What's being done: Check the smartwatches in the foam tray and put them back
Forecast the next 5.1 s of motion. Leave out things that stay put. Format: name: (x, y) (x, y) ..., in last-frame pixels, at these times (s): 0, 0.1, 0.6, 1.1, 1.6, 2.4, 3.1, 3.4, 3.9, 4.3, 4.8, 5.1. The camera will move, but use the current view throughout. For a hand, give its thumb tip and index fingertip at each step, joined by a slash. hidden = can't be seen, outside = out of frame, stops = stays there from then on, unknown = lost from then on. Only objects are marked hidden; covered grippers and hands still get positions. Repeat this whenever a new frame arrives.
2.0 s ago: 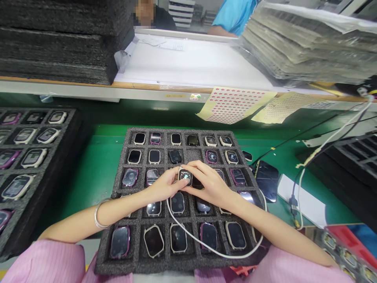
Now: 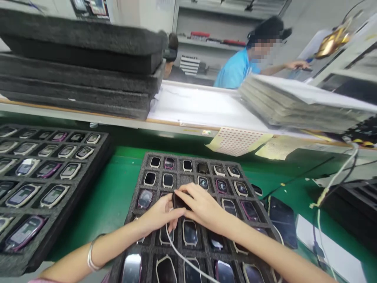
black charging dock with white cable: (174, 202) (177, 199) hidden hidden hidden (172, 204) (163, 206) (160, 205) hidden hidden hidden hidden
black smartwatch: (179, 201) (180, 199) (178, 206) (178, 205) (178, 207) (186, 180) stops
silver smartwatch: (168, 181) (168, 181) (168, 181) (168, 181) (168, 181) (168, 181) (166, 178) (165, 202) (163, 210) (164, 215) stops
left hand: (188, 208)/(185, 201) (187, 204)/(185, 201) (187, 209)/(185, 204) (183, 211)/(185, 204) (184, 212)/(184, 205) (181, 216)/(180, 207) (169, 219)/(168, 211) (169, 222)/(169, 210) (170, 215)/(170, 212) (171, 218)/(169, 215) stops
right hand: (178, 209)/(174, 194) (178, 211)/(174, 194) (177, 219)/(173, 197) (176, 219)/(173, 198) (176, 219)/(173, 198) (183, 191)/(181, 174) (166, 183)/(165, 172) (168, 207)/(161, 192) (166, 219)/(159, 205) (166, 222)/(161, 210) (163, 226)/(161, 209) (163, 226)/(160, 209)

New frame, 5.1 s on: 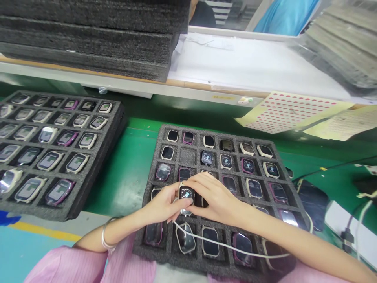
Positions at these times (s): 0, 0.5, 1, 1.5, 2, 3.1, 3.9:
black charging dock with white cable: hidden hidden (177, 197) (170, 192) hidden hidden hidden
silver smartwatch: (187, 195) (186, 196) (188, 152) (186, 153) stops
silver smartwatch: (168, 153) (168, 153) (168, 153) (166, 151) (172, 190) (170, 195) (170, 196)
left hand: (195, 198)/(193, 192) (194, 199)/(193, 192) (185, 217)/(185, 200) (178, 208)/(177, 196) (178, 199)/(180, 184) (176, 197)/(178, 191) (175, 198)/(178, 189)
right hand: (186, 204)/(183, 187) (186, 204)/(182, 188) (186, 158)/(186, 144) (165, 155)/(165, 145) (175, 200)/(167, 185) (171, 206)/(166, 188) (171, 204)/(166, 188)

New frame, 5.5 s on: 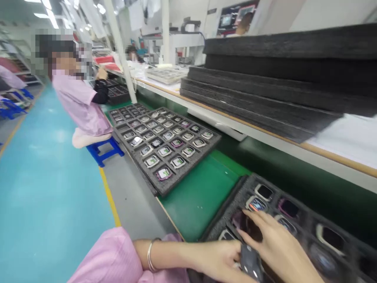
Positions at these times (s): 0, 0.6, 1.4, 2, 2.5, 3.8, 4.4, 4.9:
black charging dock with white cable: (251, 262) hidden hidden hidden hidden outside hidden hidden
purple smartwatch: (243, 222) (250, 270) (250, 277) (250, 276) (250, 276) (242, 236) stops
purple smartwatch: (271, 253) (271, 253) (271, 253) (271, 253) (271, 253) (266, 266) outside outside
left hand: outside outside/(262, 275) outside/(258, 282) outside/(258, 281) outside/(257, 281) outside outside outside
right hand: (242, 220)/(241, 210) outside/(242, 253) outside/(245, 256) outside/(244, 257) outside/(245, 257) (273, 280)/(272, 265) outside/(257, 278) outside/(262, 274)

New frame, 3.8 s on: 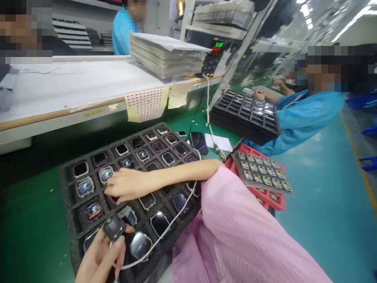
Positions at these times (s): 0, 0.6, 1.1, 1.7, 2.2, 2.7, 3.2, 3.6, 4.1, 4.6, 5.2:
black charging dock with white cable: (114, 227) hidden hidden hidden hidden (110, 223) (124, 217) hidden hidden hidden hidden
purple smartwatch: (114, 197) (110, 221) (111, 224) (107, 231) (108, 229) (108, 194) (114, 192) stops
silver smartwatch: (130, 177) (130, 177) (130, 177) (130, 177) (130, 177) (130, 177) (134, 181) (134, 209) (133, 215) (130, 208) (128, 209)
left hand: (120, 227)/(121, 214) (119, 221)/(121, 210) (115, 223)/(121, 212) (112, 235)/(121, 219) (110, 230)/(119, 215) (124, 232)/(121, 216) (136, 222)/(134, 212) unknown
right hand: (117, 199)/(112, 194) (112, 232)/(100, 227) (112, 242)/(93, 226) (112, 234)/(92, 231) (119, 239)/(91, 229) (107, 210)/(97, 196) (138, 188)/(136, 178) (138, 217)/(127, 198) (133, 223)/(125, 208) (134, 219)/(122, 204) (133, 220)/(121, 205)

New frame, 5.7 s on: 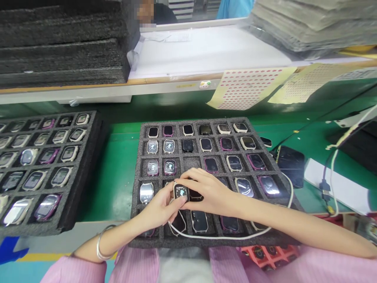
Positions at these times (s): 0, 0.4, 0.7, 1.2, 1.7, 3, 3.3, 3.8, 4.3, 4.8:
silver smartwatch: (181, 193) (182, 192) (181, 194) (182, 195) (193, 170) (198, 167) stops
purple smartwatch: (211, 164) (211, 164) (211, 164) (211, 164) hidden (205, 172) (205, 178) (206, 184) stops
left hand: (189, 195)/(188, 189) (188, 196)/(188, 188) (189, 197)/(188, 186) (189, 199)/(189, 190) (193, 206)/(190, 194) (219, 178)/(213, 174) (214, 181)/(210, 179) (216, 185)/(211, 183) stops
right hand: (181, 205)/(175, 184) (182, 203)/(176, 184) (181, 204)/(176, 185) (182, 207)/(176, 186) (191, 181)/(186, 163) (211, 181)/(203, 167) (208, 186)/(203, 173) (208, 192)/(203, 175) (209, 192)/(204, 175) (208, 195)/(204, 175)

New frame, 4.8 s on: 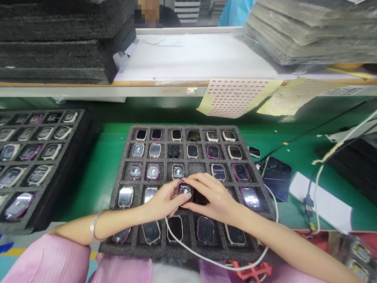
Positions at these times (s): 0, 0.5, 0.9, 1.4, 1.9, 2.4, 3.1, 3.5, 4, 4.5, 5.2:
black charging dock with white cable: hidden (181, 190) (188, 192) (201, 188) hidden hidden (204, 194) (207, 199) (206, 198) hidden hidden
purple smartwatch: (185, 191) (189, 187) (200, 173) stops
silver smartwatch: (218, 171) (218, 171) (220, 173) (214, 189) (202, 189) (202, 195) (222, 173) stops
purple smartwatch: (240, 172) (240, 172) (240, 172) (240, 172) (240, 172) (240, 172) (240, 172) (248, 178) (254, 182) (206, 194) (204, 196)
left hand: (191, 193)/(191, 188) (196, 206)/(192, 185) (198, 208)/(196, 191) (216, 212)/(211, 193) (212, 195)/(206, 192) (212, 201)/(208, 194) (217, 211)/(212, 196) (216, 209)/(213, 202) (219, 221)/(212, 204) (214, 202)/(210, 197) (213, 201)/(210, 194)
right hand: (184, 202)/(183, 181) (191, 192)/(187, 174) (214, 179)/(209, 169) (215, 195)/(208, 176) (204, 196)/(196, 180) (204, 202)/(197, 184) (218, 185)/(213, 166) (248, 182)/(239, 171) (240, 189)/(240, 170) (204, 201)/(200, 185) (204, 201)/(198, 186)

